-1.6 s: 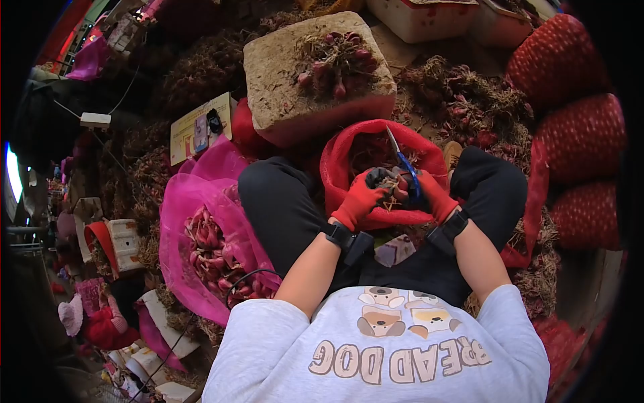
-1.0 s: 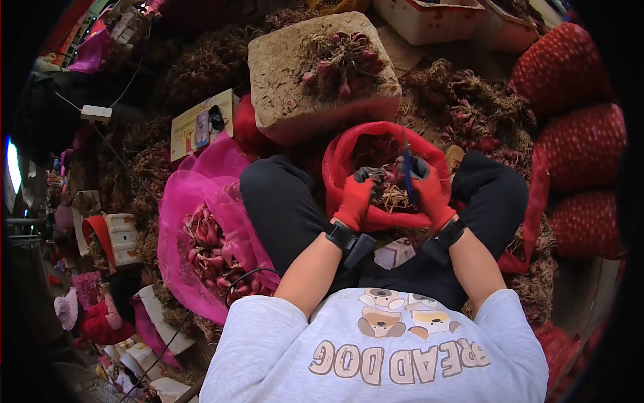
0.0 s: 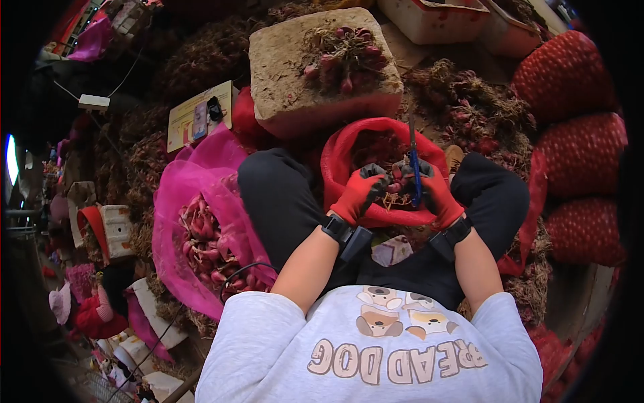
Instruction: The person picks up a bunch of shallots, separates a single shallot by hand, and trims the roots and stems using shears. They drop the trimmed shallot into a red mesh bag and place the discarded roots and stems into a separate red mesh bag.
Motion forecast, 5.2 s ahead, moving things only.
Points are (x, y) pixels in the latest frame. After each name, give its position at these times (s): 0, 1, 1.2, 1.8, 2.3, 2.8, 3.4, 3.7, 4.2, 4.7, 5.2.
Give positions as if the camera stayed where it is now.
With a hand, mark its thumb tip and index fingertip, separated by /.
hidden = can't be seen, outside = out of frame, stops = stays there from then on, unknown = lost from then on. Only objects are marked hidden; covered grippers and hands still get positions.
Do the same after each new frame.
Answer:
blue-handled shears: (414, 154) (437, 141) (422, 146) (417, 151) (414, 155) (429, 148) (417, 150) (407, 164) (420, 150) (414, 159) (413, 155)
plump pink shallot: (395, 179) (402, 160) (401, 163) (403, 166) (404, 169) (403, 168) (392, 166) (389, 166) (394, 171) stops
left hand: (388, 178)/(389, 177) (377, 167)/(376, 158) (393, 172)/(389, 158) (395, 185)/(398, 176) (391, 189)/(391, 171) (392, 181)/(393, 166) (390, 180)/(384, 158) (386, 180)/(381, 159) (389, 177)/(390, 166) (388, 171)/(389, 165) (386, 178)/(384, 167)
right hand: (409, 176)/(403, 164) (422, 163)/(414, 146) (410, 168)/(409, 153) (410, 172)/(406, 165) (407, 171)/(407, 165) (415, 165)/(412, 160) (403, 174)/(400, 156) (398, 179)/(396, 158) (405, 168)/(400, 163) (400, 178)/(400, 163) (399, 176)/(396, 165)

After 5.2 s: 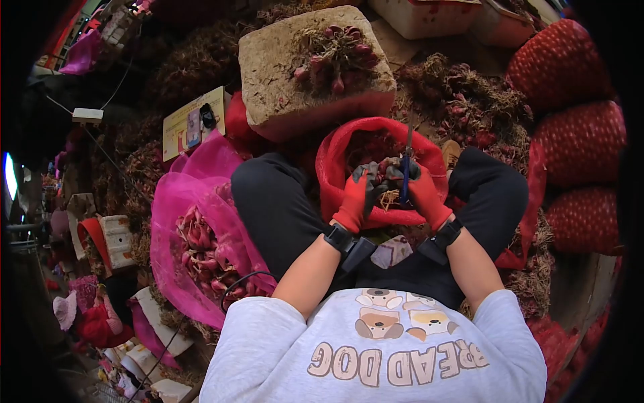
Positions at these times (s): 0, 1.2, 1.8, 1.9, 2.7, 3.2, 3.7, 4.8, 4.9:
blue-handled shears: (408, 155) (427, 145) (411, 151) (417, 151) (417, 150) (426, 145) (440, 145) (428, 145) (424, 146)
plump pink shallot: (388, 173) (403, 170) (395, 175) (395, 175) (396, 172) hidden hidden (391, 171) (390, 169)
left hand: (382, 179)/(379, 168) (379, 174)/(384, 168) (384, 182)/(381, 175) (378, 178)/(375, 172) (393, 189)/(396, 167) (362, 169)/(366, 163) (357, 162)/(344, 156) (389, 169)/(391, 172) (389, 173)/(388, 168)
right hand: (394, 177)/(391, 166) (412, 166)/(406, 155) (400, 172)/(395, 163) (403, 172)/(396, 161) (413, 172)/(403, 175) (419, 165)/(410, 162) (432, 161)/(428, 153) (417, 163)/(409, 155) (414, 164)/(407, 155)

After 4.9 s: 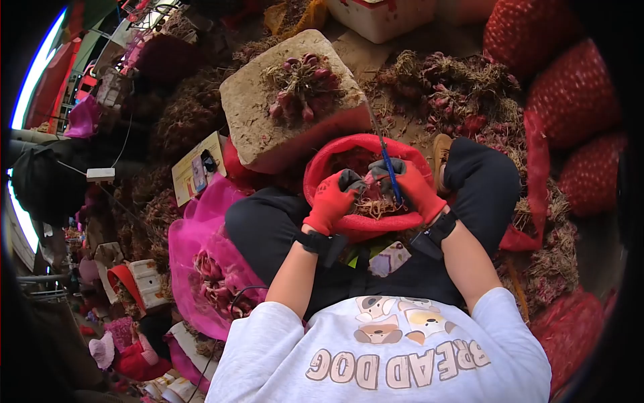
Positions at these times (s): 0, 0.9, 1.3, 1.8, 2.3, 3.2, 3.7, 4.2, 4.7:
blue-handled shears: (386, 154) (381, 183) (379, 192) (387, 169) (215, 240) (365, 176) (366, 177) (386, 167) (386, 167)
plump pink shallot: (369, 181) (351, 174) (352, 173) (369, 186) (252, 249) (217, 282) stops
small red shallot: hidden hidden hidden hidden hidden (349, 199) (359, 204) (373, 189) (369, 191)
left hand: (360, 188)/(359, 183) (336, 200)/(342, 183) (338, 197)/(342, 181) (351, 200)/(355, 188) (337, 191)/(339, 183) (330, 185)/(341, 176) (342, 194)/(357, 191) (326, 182)/(335, 174) (357, 193)/(361, 185)
right hand: (379, 174)/(373, 167) (379, 203)/(387, 185) (378, 210)/(387, 196) (382, 192)/(377, 183) (224, 268)/(225, 260) (366, 202)/(359, 198) (374, 197)/(369, 203) (380, 184)/(369, 187) (377, 190)/(374, 187)

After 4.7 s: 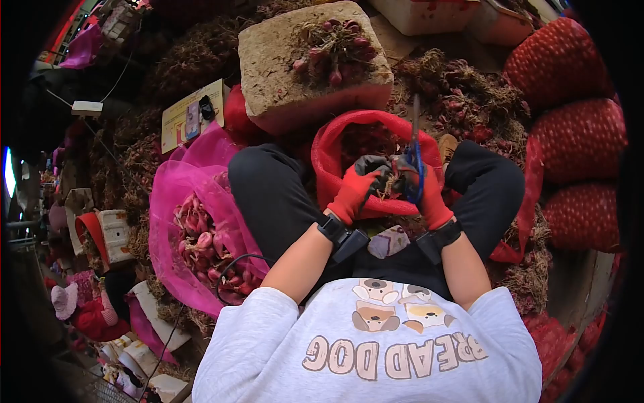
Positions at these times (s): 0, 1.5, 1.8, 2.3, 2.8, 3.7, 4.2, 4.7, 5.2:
blue-handled shears: (416, 146) (393, 158) (405, 151) (401, 175) stops
small red shallot: (393, 166) (385, 173) (387, 170) (361, 147) (366, 152) stops
left hand: (381, 166)/(385, 159) (386, 182)/(385, 166) (388, 177)/(389, 162) (362, 154)/(364, 143) (360, 152)/(366, 145) (363, 158)/(366, 138) (363, 162)/(370, 141) (365, 164)/(371, 140) (359, 157)/(366, 145)
right hand: (403, 167)/(398, 163) (390, 177)/(391, 164) (396, 172)/(398, 166) (405, 193)/(417, 174) (407, 193)/(418, 180) (396, 191)/(413, 170) (399, 191)/(414, 178) (402, 195)/(411, 184) (399, 193)/(414, 178)

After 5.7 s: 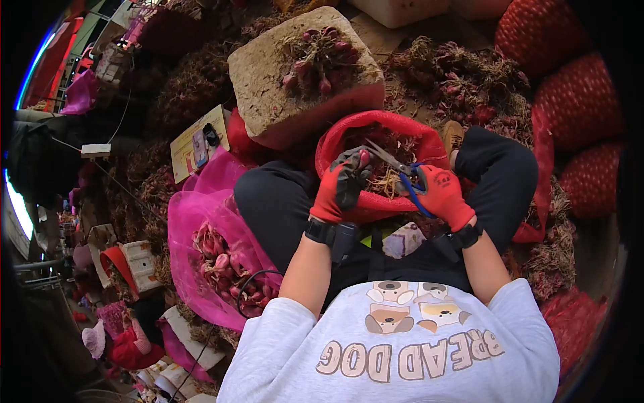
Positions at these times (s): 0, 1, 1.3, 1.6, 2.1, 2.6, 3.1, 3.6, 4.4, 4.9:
blue-handled shears: (404, 169) (405, 161) (400, 173) (376, 203) (392, 193) (410, 174) (437, 142) (401, 88) (353, 74) (354, 81)
small red shallot: (363, 157) (349, 159) (279, 198) (311, 199) (326, 199) hidden hidden hidden hidden hidden
left hand: (350, 156)/(360, 149) (345, 155)/(360, 146) (267, 196)/(274, 185) (306, 195)/(307, 185) (317, 197)/(319, 184) (196, 265)/(196, 260) (267, 125)/(262, 111) (329, 82)/(313, 80) (300, 73)/(307, 77) (318, 84)/(318, 84)
right hand: (404, 190)/(415, 174) (403, 181)/(409, 177) (404, 191)/(411, 178) (388, 217)/(393, 202) (403, 210)/(408, 194) (474, 356)/(472, 335) (452, 169)/(461, 145) (398, 106)/(404, 107) (366, 78)/(359, 89) (358, 87)/(374, 98)

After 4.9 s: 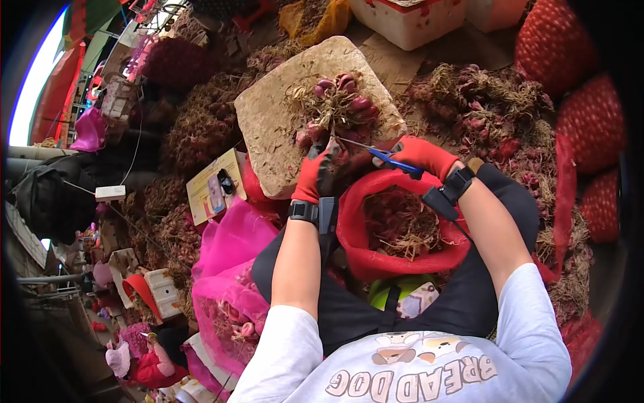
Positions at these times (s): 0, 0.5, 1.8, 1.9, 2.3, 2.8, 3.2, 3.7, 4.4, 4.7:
blue-handled shears: (374, 150) (378, 149) (370, 147) (369, 146) (366, 145) (396, 151) (407, 236) (416, 241) (432, 262) (418, 282)
shallot with dry roots: (335, 153) (331, 154) (331, 153) (331, 153) (336, 155) (358, 186) (399, 258) (399, 261) (367, 237) (375, 241)
left hand: (334, 149)/(334, 146) (327, 145)/(326, 141) (329, 151)/(325, 143) (330, 151)/(324, 143) (330, 146)/(332, 142) (354, 178)/(361, 186) (390, 263)/(399, 252) (399, 276)/(404, 265) (355, 235)/(366, 228) (359, 237)/(368, 230)
right hand: (379, 163)/(397, 166) (380, 166)/(403, 149) (374, 160)/(396, 167) (373, 157)/(394, 166) (374, 157)/(390, 142) (406, 178)/(398, 177) (410, 259)/(410, 259) (411, 260)/(402, 256) (430, 285)/(443, 267) (416, 304)/(430, 294)

